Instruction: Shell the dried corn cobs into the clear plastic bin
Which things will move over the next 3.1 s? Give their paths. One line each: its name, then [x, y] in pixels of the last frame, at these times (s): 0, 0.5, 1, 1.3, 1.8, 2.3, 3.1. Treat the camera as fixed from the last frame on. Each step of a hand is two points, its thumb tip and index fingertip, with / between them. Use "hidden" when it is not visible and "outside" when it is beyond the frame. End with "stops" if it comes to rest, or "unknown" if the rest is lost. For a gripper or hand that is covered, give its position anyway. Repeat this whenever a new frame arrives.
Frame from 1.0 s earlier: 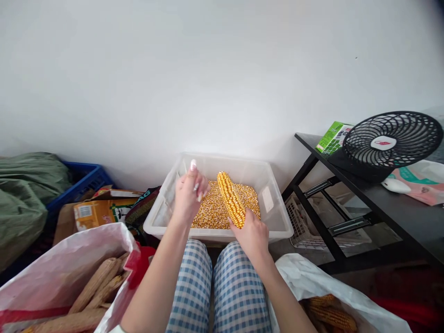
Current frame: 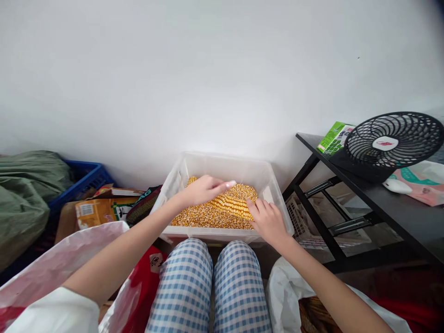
long yellow corn cob: [231, 205] [232, 204] [235, 192] [234, 198] [246, 197] [246, 198] [255, 187]
left hand: [230, 189]/[215, 197] [229, 173]/[217, 188] [229, 190]/[226, 203] [232, 192]/[227, 205] [212, 182]/[218, 199] [209, 178]/[209, 194] [204, 201]/[204, 218]
right hand: [253, 216]/[247, 201] [250, 219]/[250, 203] [234, 215]/[244, 202] [242, 209]/[235, 204] [260, 212]/[235, 209] [258, 210]/[240, 208] [261, 197]/[248, 195]

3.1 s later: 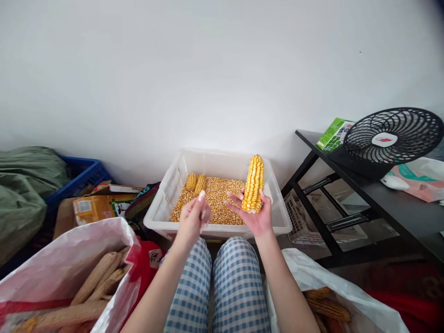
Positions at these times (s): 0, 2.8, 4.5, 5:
long yellow corn cob: [253, 183] [209, 188] stops
plump yellow corn cob: hidden [305, 233] [223, 162] [215, 162]
small green-handled pick tool: hidden [247, 203] hidden [238, 161]
left hand: [202, 198]/[202, 214] [153, 230]/[159, 213] [215, 152]/[224, 155] [207, 151]/[219, 154]
right hand: [260, 193]/[247, 191] [309, 251]/[310, 227] unknown

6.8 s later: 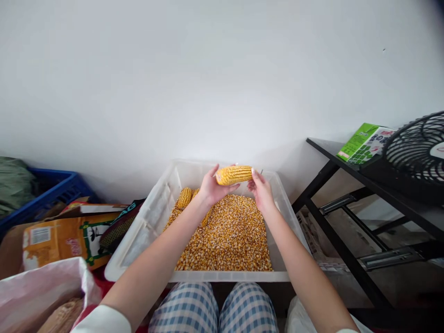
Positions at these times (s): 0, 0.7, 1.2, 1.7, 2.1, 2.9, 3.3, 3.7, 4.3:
plump yellow corn cob: [234, 175] [216, 171] [211, 171] [213, 172] [226, 175] [222, 176] [221, 177] [223, 182] hidden
small green-handled pick tool: [257, 179] [244, 188] [237, 186] [235, 188] [235, 191] [241, 188] [237, 193] [239, 189] [239, 189]
left hand: [220, 166]/[235, 167] [212, 161]/[220, 165] [209, 161]/[215, 163] [214, 162]/[218, 166] [233, 174]/[230, 171] [227, 169]/[226, 169] [227, 171]/[224, 170] [230, 176]/[229, 176] unknown
right hand: [253, 173]/[248, 175] [249, 178]/[237, 181] [235, 185]/[230, 183] [232, 190]/[228, 186] [237, 184]/[234, 191] [239, 187]/[235, 190] [232, 193]/[230, 196] [236, 187]/[231, 191] [235, 186]/[231, 192]

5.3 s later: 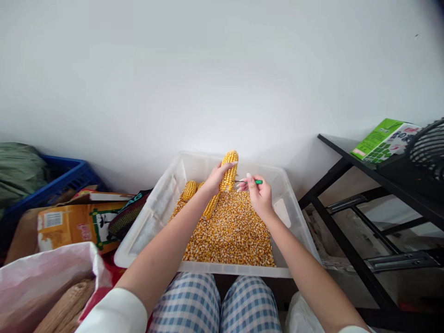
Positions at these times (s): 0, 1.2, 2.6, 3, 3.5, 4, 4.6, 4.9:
small green-handled pick tool: [250, 181] [247, 184] [250, 182] [251, 183] [248, 184] [248, 183] [244, 185] [242, 186]
left hand: [234, 164]/[235, 165] [238, 168]/[234, 167] [239, 170]/[235, 164] [242, 173]/[238, 166] [235, 166]/[233, 163] [243, 173]/[239, 164] [230, 163]/[229, 164] [230, 164]/[229, 165]
right hand: [250, 179]/[245, 182] [244, 182]/[238, 187] [247, 180]/[241, 185] [252, 176]/[246, 183] [247, 182]/[240, 184] [248, 178]/[242, 185] [241, 184]/[235, 182] [240, 189]/[236, 186]

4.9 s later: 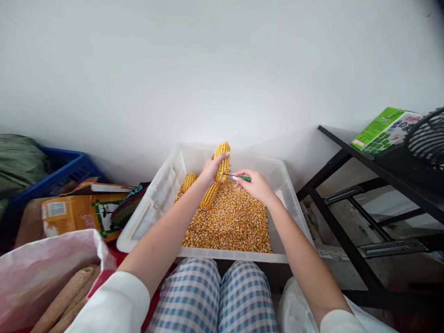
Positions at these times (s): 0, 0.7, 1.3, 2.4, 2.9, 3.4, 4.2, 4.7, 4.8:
plump yellow corn cob: [221, 162] [219, 163] [258, 166] [252, 171] [252, 173] [253, 170] [235, 174] [220, 165] [219, 164]
small green-handled pick tool: [239, 177] [240, 180] hidden hidden [262, 177] [257, 174] [249, 169] [238, 175] [238, 177]
left hand: [227, 155]/[227, 156] [214, 146]/[224, 152] [249, 173]/[244, 163] [247, 175]/[242, 176] [246, 176]/[241, 178] [247, 178]/[246, 170] [236, 158]/[248, 169] [221, 148]/[230, 158] [221, 148]/[229, 158]
right hand: [237, 179]/[233, 177] [238, 167]/[231, 174] unknown

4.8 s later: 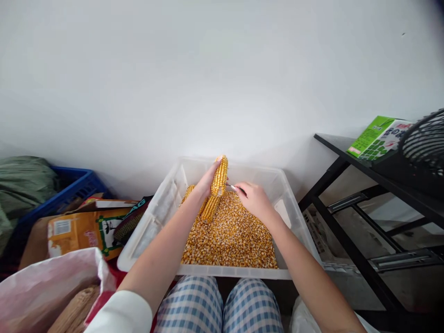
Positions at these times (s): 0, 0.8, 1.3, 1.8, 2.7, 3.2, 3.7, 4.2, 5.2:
left hand: [220, 161]/[228, 170] [225, 162]/[228, 169] [227, 163]/[229, 170] [227, 163]/[229, 169] [226, 161]/[228, 168] [226, 162]/[229, 168] [229, 167]/[228, 168] [234, 173]/[231, 174] [233, 172]/[231, 175]
right hand: [237, 189]/[232, 190] [235, 190]/[231, 194] [236, 189]/[233, 194] [236, 189]/[234, 195] [237, 189]/[234, 194] [236, 189]/[233, 194] [234, 191]/[233, 197] stops

